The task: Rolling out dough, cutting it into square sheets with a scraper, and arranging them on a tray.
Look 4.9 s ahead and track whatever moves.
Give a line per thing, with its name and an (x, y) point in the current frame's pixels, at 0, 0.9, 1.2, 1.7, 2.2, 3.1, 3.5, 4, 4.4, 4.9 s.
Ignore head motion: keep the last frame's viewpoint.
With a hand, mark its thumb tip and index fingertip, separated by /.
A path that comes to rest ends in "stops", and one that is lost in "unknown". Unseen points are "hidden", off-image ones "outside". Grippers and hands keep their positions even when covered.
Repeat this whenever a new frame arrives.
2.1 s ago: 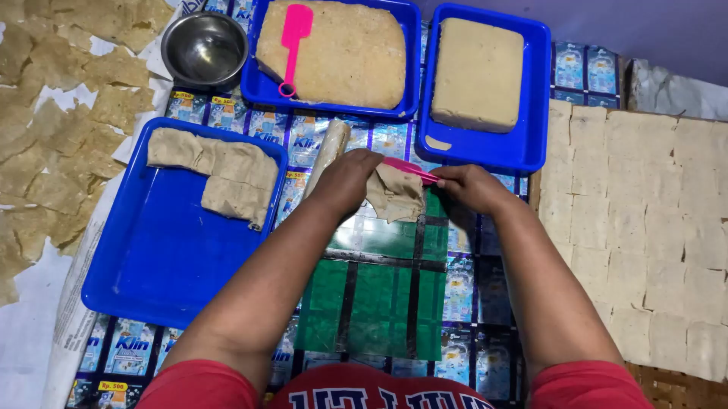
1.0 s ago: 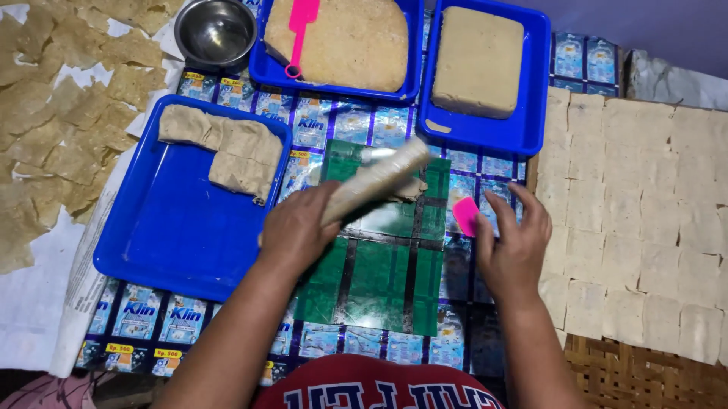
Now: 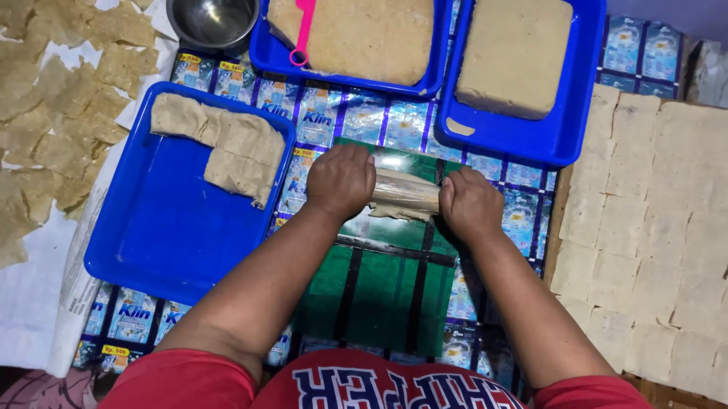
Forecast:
plastic-wrapped rolling pin: (404, 192) (404, 205) (397, 229) (391, 247) (399, 209) (405, 210) (396, 230) (382, 269) (382, 257) (391, 173)
left hand: (372, 158)/(364, 164) (367, 175)/(367, 140) (363, 210)/(362, 178) (355, 245)/(354, 211) (363, 163)/(360, 129) (370, 148)/(350, 109) (364, 180)/(351, 143) (349, 253)/(350, 227) (343, 241)/(338, 210) (360, 110)/(346, 75)
right hand: (445, 181)/(451, 191) (443, 183)/(453, 146) (434, 217)/(451, 183) (423, 248)/(450, 215) (440, 174)/(463, 141) (459, 153)/(476, 130) (430, 190)/(453, 159) (420, 259)/(431, 228) (408, 271)/(429, 241) (428, 129)/(449, 96)

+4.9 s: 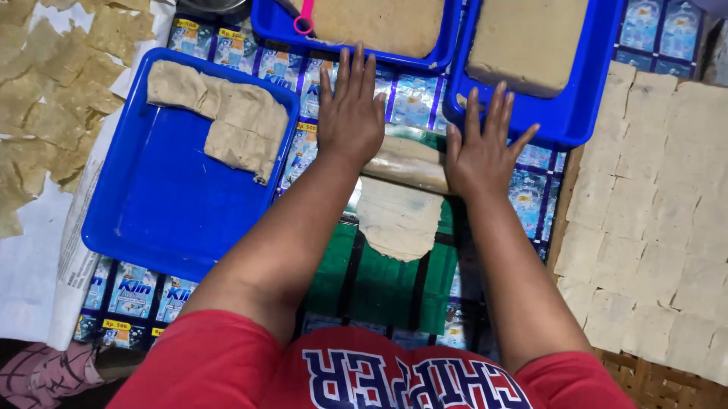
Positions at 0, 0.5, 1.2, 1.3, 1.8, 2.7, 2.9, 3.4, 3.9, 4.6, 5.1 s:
plastic-wrapped rolling pin: (407, 169) (405, 200) (359, 166) (336, 153) (337, 152) (331, 152) (332, 151) (336, 149) (337, 147) (339, 142) (341, 142)
pink plastic scraper: (513, 247) (513, 247) (510, 225) (511, 222) (513, 239) (462, 229) (435, 226) (473, 275) (441, 290) (453, 239) (535, 231)
left hand: (379, 97)/(366, 55) (377, 155)/(366, 117) (336, 222)/(308, 195) (326, 215)/(297, 186) (326, 216)/(328, 198) (322, 213)/(325, 195) (323, 212)/(325, 195) (326, 212)/(328, 194) stops
right hand: (452, 124)/(478, 89) (439, 186)/(475, 154) (502, 240)/(523, 220) (511, 243)/(524, 213) (492, 250)/(496, 247) (433, 235)/(442, 240) (407, 228)/(414, 236) (462, 277)/(476, 280) (437, 277)/(451, 274) (448, 221)/(462, 218) (506, 229)/(510, 220)

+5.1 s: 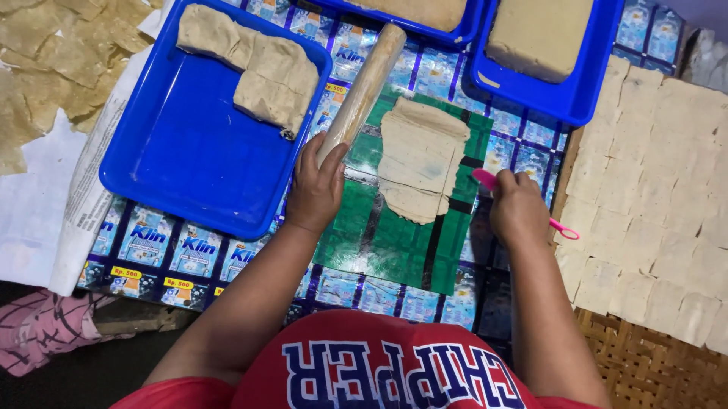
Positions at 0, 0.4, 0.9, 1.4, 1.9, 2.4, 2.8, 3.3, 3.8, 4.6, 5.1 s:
pink plastic scraper: (519, 201) (516, 181) (497, 170) (456, 152) (406, 228) (380, 249) (386, 224) (405, 181) (471, 241) (472, 145) (522, 189)
right hand: (498, 194)/(502, 187) (492, 176)/(496, 176) (466, 163)/(477, 165) (430, 149)/(432, 149) (402, 237)/(411, 233) (381, 225)/(391, 224) (387, 197)/(397, 196) (400, 152)/(415, 151) (469, 239)/(475, 249) (460, 135)/(462, 147) (514, 183)/(503, 164)

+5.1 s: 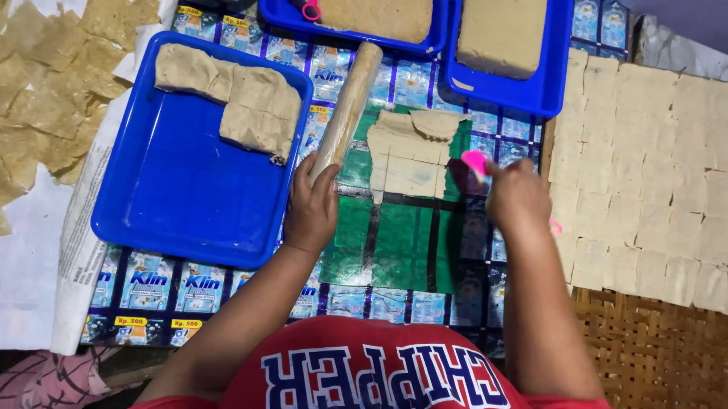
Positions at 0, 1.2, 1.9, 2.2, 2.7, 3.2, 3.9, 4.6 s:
plastic-wrapped rolling pin: (346, 114) (348, 117) (353, 132) stops
pink plastic scraper: (505, 189) (482, 140) (444, 219) (439, 222) (442, 218) (448, 224) (456, 218) (456, 218)
square dough sheet: (412, 177) (412, 177) (412, 177) (431, 192) (417, 195) (444, 231) (583, 305) (660, 315)
left hand: (335, 184)/(342, 166) (335, 187)/(345, 169) (414, 190)/(422, 183) (417, 173)/(420, 183) (411, 183)/(409, 183) (444, 219)/(448, 211) (544, 267)/(549, 259) (605, 281)/(610, 281)
right hand: (497, 184)/(484, 168) (487, 138)/(486, 148) (441, 214)/(436, 225) (438, 220)/(434, 229) (445, 239)/(454, 223) (457, 222)/(435, 222) (586, 317)/(569, 297) (608, 331)/(601, 317)

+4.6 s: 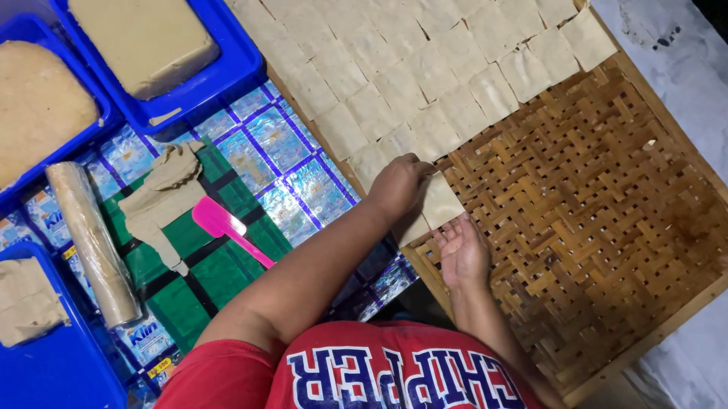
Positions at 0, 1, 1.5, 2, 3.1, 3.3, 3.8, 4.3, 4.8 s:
plastic-wrapped rolling pin: (93, 244) (93, 244) (93, 244) (93, 244) (93, 244) (93, 244) (93, 244) (101, 265) (82, 279)
pink plastic scraper: (235, 233) (235, 233) (235, 233) (235, 233) (235, 233) (235, 233) (235, 233) (234, 291) (158, 271)
small piece of beige dough: (162, 199) (162, 199) (162, 199) (162, 199) (162, 199) (162, 199) (162, 199) (162, 199) (166, 224)
square dough sheet: (439, 201) (411, 167) stops
left hand: (424, 181)/(431, 176) (361, 215)/(340, 196) (379, 223)/(366, 200) (364, 211)/(358, 191) (348, 209)/(336, 189) (343, 237)/(331, 208) (151, 307)/(108, 295) (135, 337)/(90, 330) (122, 340)/(77, 336)

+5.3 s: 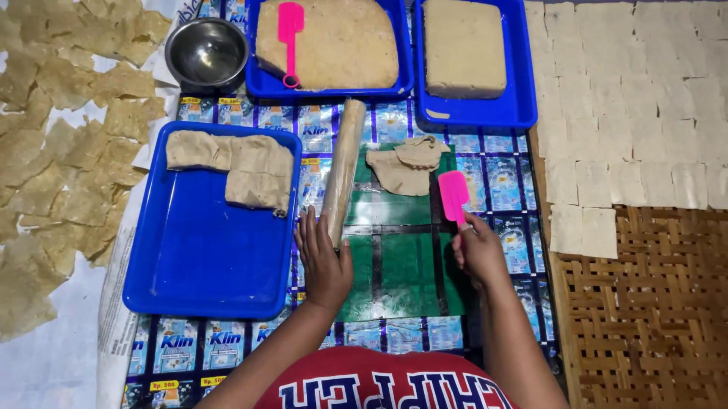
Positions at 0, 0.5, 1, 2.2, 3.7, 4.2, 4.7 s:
plastic-wrapped rolling pin: (342, 174) (369, 134) (369, 134) (388, 208) (419, 175) (411, 176) (414, 197)
pink plastic scraper: (460, 216) (460, 162) (450, 166) (518, 217) stops
small piece of beige dough: (406, 166) (423, 160) (417, 166) (415, 183) stops
left hand: (347, 239)/(326, 214) (391, 169)/(406, 140) (389, 153)/(401, 137) (371, 238)/(379, 194) (386, 158)/(377, 160) (373, 147)/(366, 110) (381, 180)/(375, 153)
right hand: (466, 226)/(461, 215) (469, 163)/(455, 155) (480, 171)/(465, 163) (494, 201)/(489, 182) (448, 160)/(457, 165) (437, 143)/(445, 111) (442, 181)/(451, 154)

